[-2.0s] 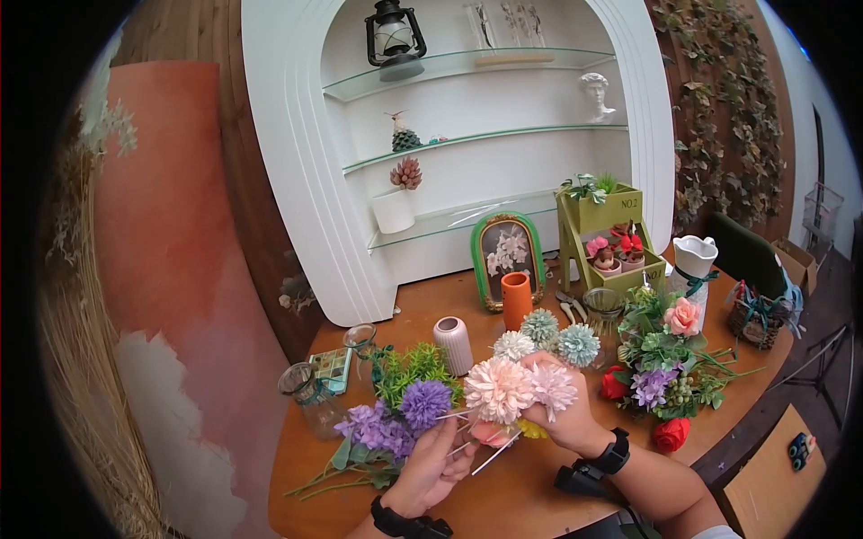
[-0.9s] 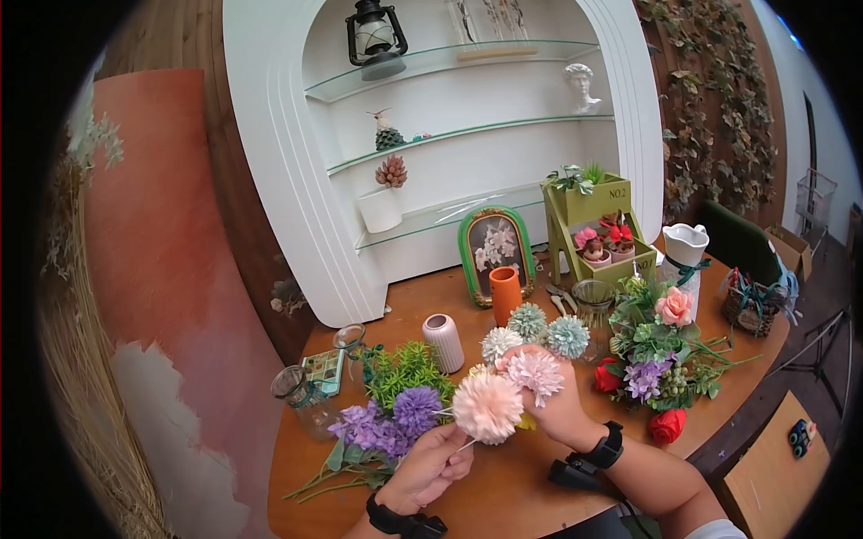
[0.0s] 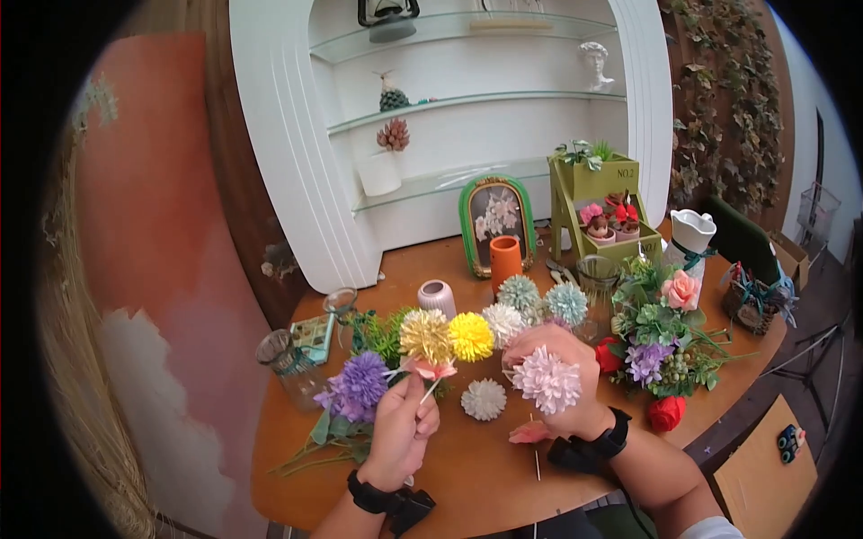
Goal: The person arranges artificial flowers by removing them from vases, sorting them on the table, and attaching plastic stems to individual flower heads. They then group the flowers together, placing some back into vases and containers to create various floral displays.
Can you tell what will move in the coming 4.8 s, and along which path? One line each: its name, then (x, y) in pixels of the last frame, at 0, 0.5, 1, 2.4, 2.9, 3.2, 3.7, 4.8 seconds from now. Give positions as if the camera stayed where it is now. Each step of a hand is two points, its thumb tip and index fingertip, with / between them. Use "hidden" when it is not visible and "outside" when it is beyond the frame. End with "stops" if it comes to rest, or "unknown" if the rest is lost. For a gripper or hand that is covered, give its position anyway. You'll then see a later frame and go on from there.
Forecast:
yellow pompom flower: (469, 337) (476, 342) (482, 348) (493, 350) (496, 371) (494, 371) (494, 392) (496, 416)
pale pink pompom flower: (546, 379) hidden hidden hidden hidden (622, 402) stops
light pink rose: (429, 367) (437, 370) (442, 373) (448, 375) (464, 392) (463, 392) (454, 388) (455, 402)
tan pompom flower: (426, 334) (432, 337) (443, 342) (535, 357) hidden hidden hidden hidden
cream pompom flower: hidden hidden hidden (449, 338) (463, 345) (459, 343) (470, 346) (476, 357)
left hand: (417, 375)/(427, 386) (424, 377)/(435, 388) (427, 377)/(443, 387) (432, 386)/(449, 391) (449, 393)/(466, 396) (453, 394)/(466, 398) (454, 399)/(471, 403) (455, 405)/(467, 405)
right hand: (515, 379)/(517, 358) outside outside (507, 359)/(524, 309) (496, 391)/(502, 354) (494, 393)/(501, 357) (499, 412)/(495, 378) (534, 360)/(529, 314)

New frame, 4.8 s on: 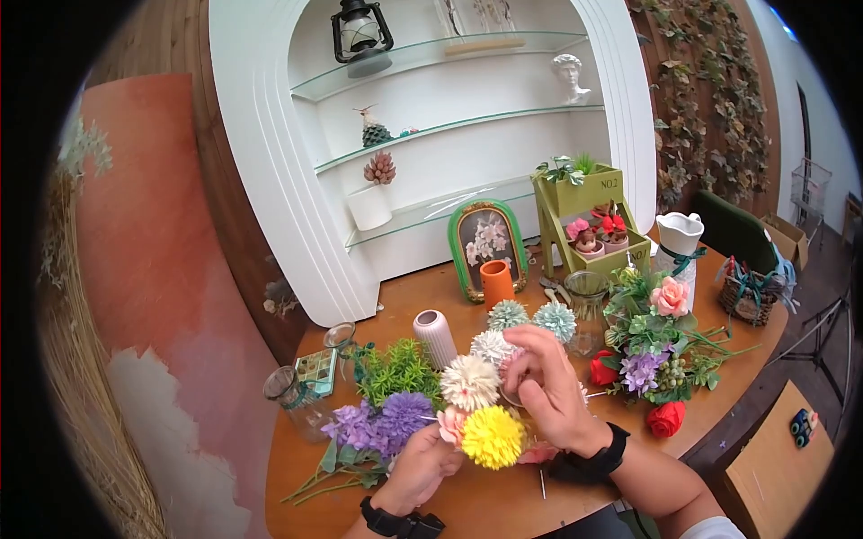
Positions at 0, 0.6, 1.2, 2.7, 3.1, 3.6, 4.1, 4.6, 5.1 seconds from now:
yellow pompom flower: (492, 437) (507, 503) (509, 529) (449, 376) (449, 376) (406, 363) (484, 398) (505, 413) (555, 370)
light pink rose: (452, 426) (483, 472) (490, 506) (423, 405) (425, 404) (397, 395) (465, 411) (474, 410) (520, 363)
cream pompom flower: (469, 383) (538, 393) (533, 391) hidden hidden hidden hidden hidden (495, 441)
purple pompom flower: (407, 415) (433, 428) (497, 371) (476, 414) (471, 413) (473, 393) (467, 394) stops
bundle of white plastic stems: hidden hidden hidden hidden hidden hidden hidden (460, 416) (439, 404)
left hand: (452, 429)/(463, 428) (472, 470)/(486, 473) (484, 503)/(492, 505) (432, 413)/(444, 405) (432, 415)/(443, 413) (401, 405)/(412, 407) (453, 422)/(468, 432) (458, 423)/(473, 439) (434, 411)/(452, 409)
right hand: (517, 384)/(511, 340) (508, 379)/(506, 383) (501, 393)/(499, 359) (488, 432)/(489, 407) (492, 426)/(486, 408) (496, 413)/(492, 386) (471, 432)/(473, 386) (482, 408)/(491, 404) (537, 350)/(550, 351)

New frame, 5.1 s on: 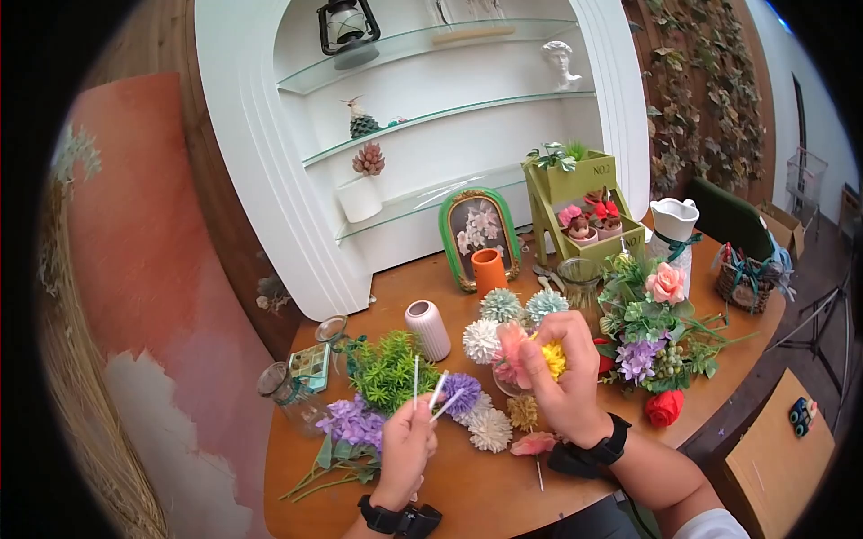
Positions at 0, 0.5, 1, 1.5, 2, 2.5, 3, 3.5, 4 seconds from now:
yellow pompom flower: (549, 360) (500, 393) (506, 417) stops
light pink rose: (512, 353) (469, 375) (463, 403) stops
pink rose: (534, 443) (534, 443) (520, 430) (507, 418) (538, 362) (510, 392) (527, 409) (518, 435) (511, 453)
left hand: (427, 404)/(445, 401) (461, 429)/(454, 388) (474, 438)/(474, 427) (496, 458)/(498, 444) (467, 438)/(453, 457) (484, 447)/(497, 452) (479, 448)/(462, 472) (448, 422)/(451, 448) (496, 458)/(505, 435)
right hand: (530, 339)/(543, 339) (486, 404)/(481, 386) (514, 450)/(521, 440) (530, 437)/(524, 422) (551, 379)/(561, 372) (525, 411)/(534, 401) (528, 403)/(542, 392) (533, 400)/(535, 382) (527, 443)/(522, 413)

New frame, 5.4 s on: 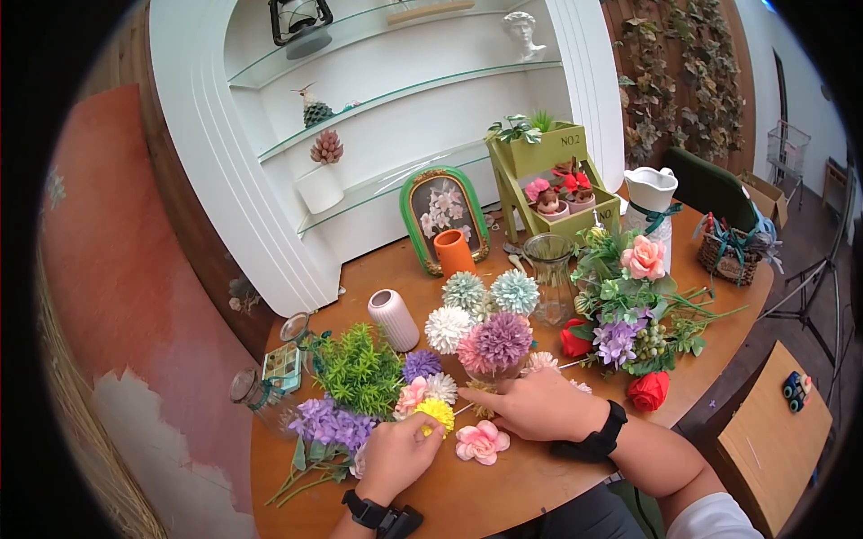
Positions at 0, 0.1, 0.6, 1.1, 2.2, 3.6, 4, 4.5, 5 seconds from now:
tan pompom flower: (485, 402) (494, 396) hidden hidden (517, 396) stops
white and sage pompom bunch: (456, 313) (456, 313) (456, 313) (456, 313) (456, 313) (451, 242) (415, 380) (451, 410) (511, 340)
left hand: (440, 432)/(435, 430) (441, 432)/(434, 430) (452, 435)/(451, 423) (455, 438)/(453, 436) (430, 420)/(431, 414) (418, 418)/(418, 404) (426, 425)/(434, 407) (444, 439)/(456, 455) (440, 435)/(455, 447)
right hand: (497, 418)/(499, 403) (506, 415)/(508, 407) (501, 416)/(509, 407) (499, 423)/(505, 410) (459, 380)/(444, 289) (450, 273)/(450, 235) (417, 406)/(412, 370) (445, 441)/(431, 404) (484, 350)/(493, 331)

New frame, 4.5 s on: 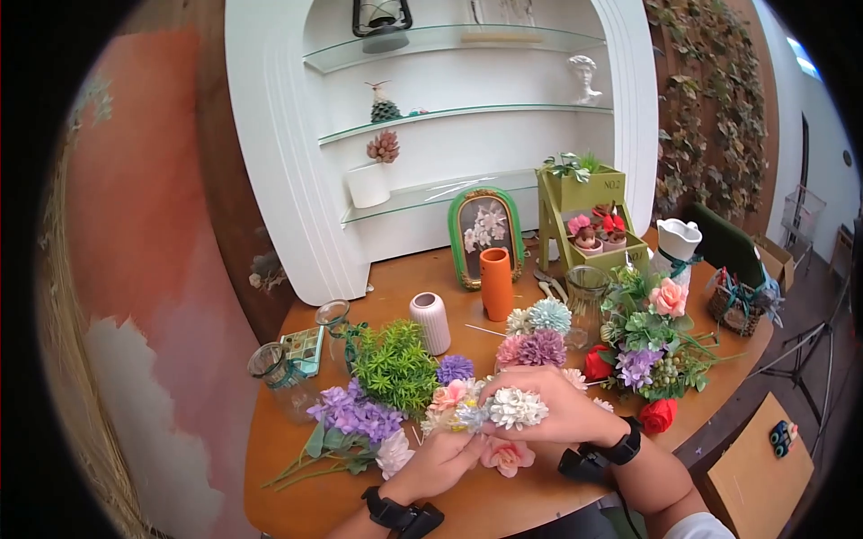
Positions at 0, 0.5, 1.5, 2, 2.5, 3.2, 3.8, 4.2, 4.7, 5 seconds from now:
white and sage pompom bunch: (502, 407) (582, 344) (540, 407) stops
bundle of white plastic stems: hidden (483, 406) (430, 385) (446, 389) (449, 392) (450, 398) hidden hidden hidden hidden
left hand: (485, 435)/(490, 454) (481, 432)/(488, 447) (428, 406)/(418, 381) (445, 413)/(443, 403) (444, 413)/(445, 404) (448, 411)/(446, 401) (472, 438)/(472, 419) (484, 489)/(479, 478) (485, 476)/(460, 474) (489, 472)/(471, 472)
right hand: (495, 435)/(485, 399) (544, 353)/(552, 338) (527, 423)/(509, 391) (524, 428)/(511, 404) (518, 427)/(523, 412) (517, 427)/(525, 411) (517, 422)/(526, 407) (516, 422)/(527, 407) (514, 410)/(527, 397) (526, 375)/(540, 294)

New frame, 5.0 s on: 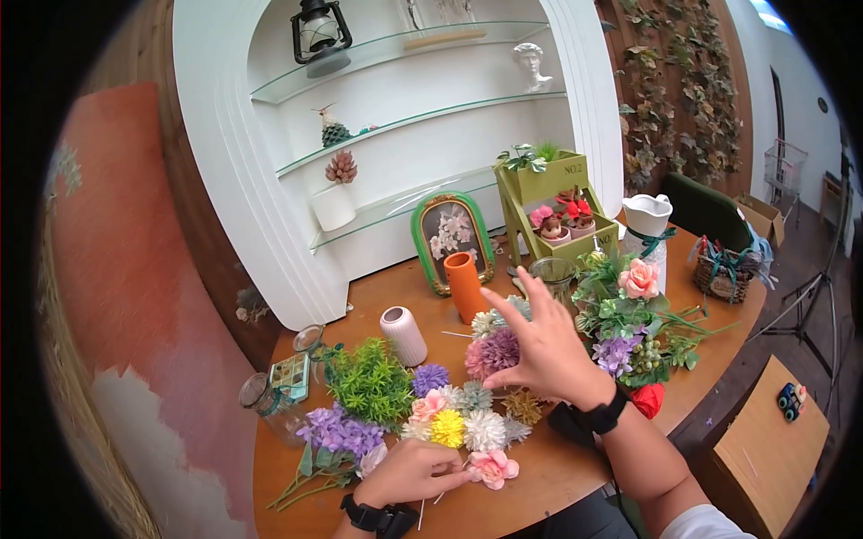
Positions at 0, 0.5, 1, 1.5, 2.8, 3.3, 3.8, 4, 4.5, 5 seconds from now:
pink, mauve and blue pompom bunch: (496, 350) (486, 342) (525, 301) (461, 399) (465, 392) (489, 381) (451, 380) (446, 393) stops
bundle of white plastic stems: hidden hidden hidden hidden hidden (402, 394) (393, 385) (404, 384) (443, 419) (438, 421)
left hand: (468, 477)/(451, 479) (469, 472)/(456, 471) (464, 457)/(454, 457) (444, 436)/(459, 435) (427, 423)/(437, 443) (415, 412)/(427, 428) (397, 409)/(415, 416) (397, 407)/(418, 407) (430, 426)/(431, 416) (441, 433)/(432, 429)
right hand: (490, 380)/(491, 298) (492, 361)/(499, 328) (520, 316)/(535, 291) (461, 420)/(467, 386) (462, 418)/(464, 390) (492, 373)/(471, 344) (464, 403)/(451, 333) (472, 391)/(459, 328) (503, 349)/(505, 322) (500, 364)/(500, 340)

